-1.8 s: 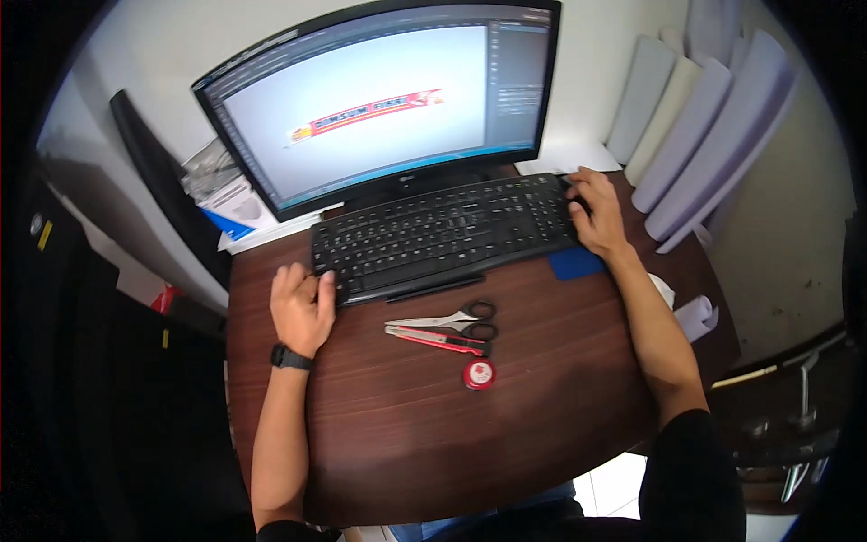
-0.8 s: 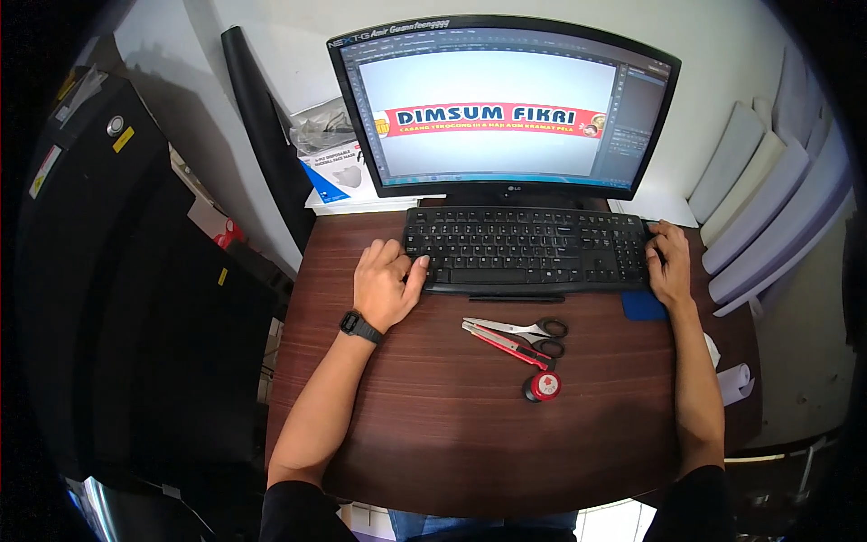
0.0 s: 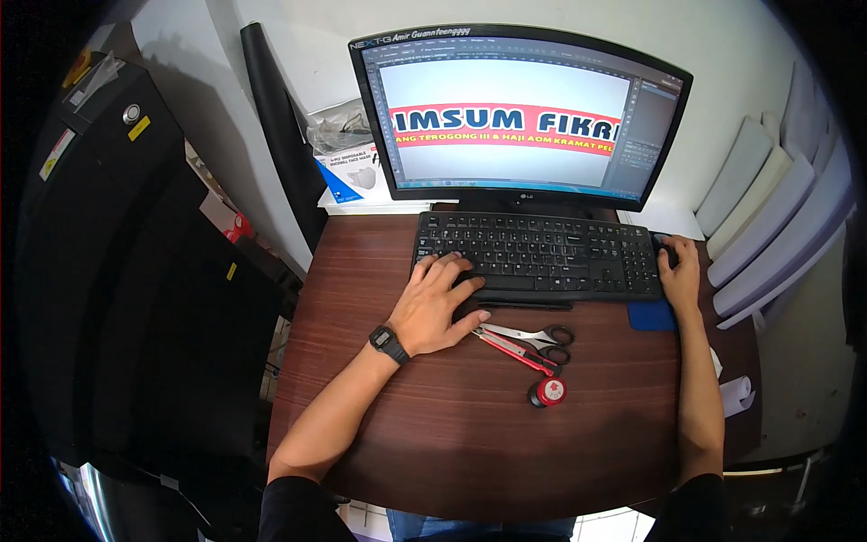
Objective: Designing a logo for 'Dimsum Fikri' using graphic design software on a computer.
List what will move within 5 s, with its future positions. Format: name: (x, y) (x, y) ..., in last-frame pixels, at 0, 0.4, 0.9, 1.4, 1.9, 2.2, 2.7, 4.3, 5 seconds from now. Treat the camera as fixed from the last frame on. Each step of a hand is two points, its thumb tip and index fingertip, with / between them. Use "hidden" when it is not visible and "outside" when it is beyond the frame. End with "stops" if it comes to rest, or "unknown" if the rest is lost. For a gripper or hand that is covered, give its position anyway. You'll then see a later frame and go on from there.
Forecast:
left hand: (483, 314)/(481, 281) (485, 315)/(481, 282) (482, 309)/(473, 277) (484, 316)/(477, 284) (486, 314)/(478, 285) (486, 315)/(478, 285) (479, 300)/(461, 263) (484, 307)/(469, 280) (506, 300)/(491, 265)

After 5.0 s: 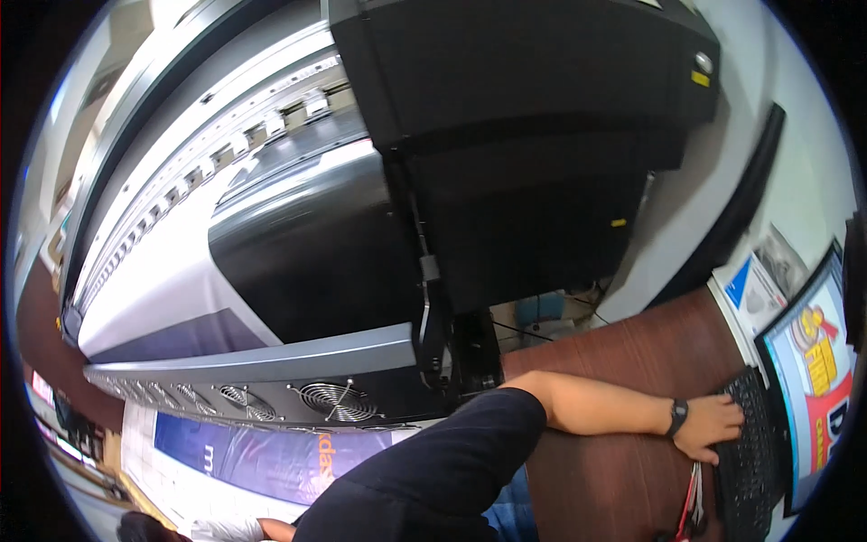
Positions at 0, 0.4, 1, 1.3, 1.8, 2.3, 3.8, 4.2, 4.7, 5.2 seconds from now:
left hand: (705, 463)/(726, 435) (706, 460)/(728, 434) (702, 415)/(726, 391) (710, 432)/(729, 397) (709, 426)/(726, 386) (703, 434)/(730, 408) (708, 450)/(735, 421) stops

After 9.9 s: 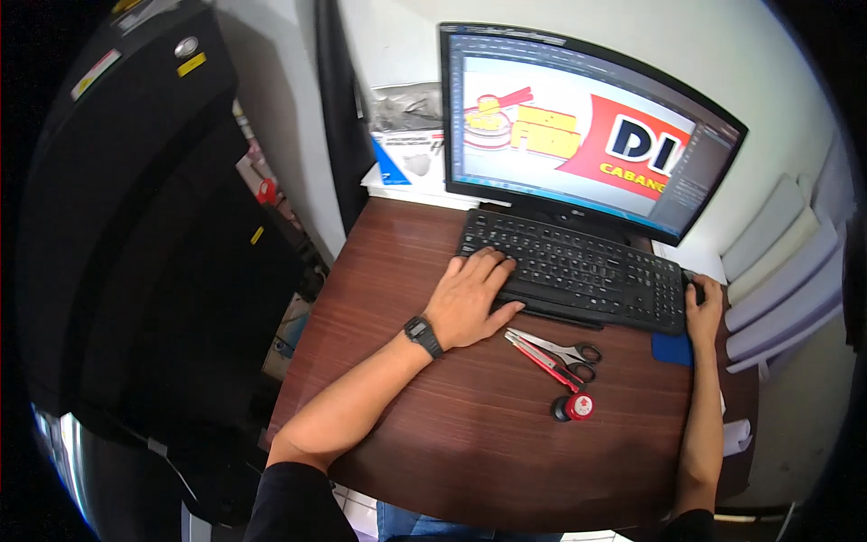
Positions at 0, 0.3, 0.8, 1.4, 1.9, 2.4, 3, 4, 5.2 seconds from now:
left hand: (517, 307)/(514, 261) (509, 302)/(506, 257) (500, 303)/(499, 259) (557, 304)/(558, 264) (597, 309)/(587, 263) (601, 310)/(594, 260) (599, 313)/(595, 261) (509, 308)/(500, 258) (517, 322)/(515, 284)

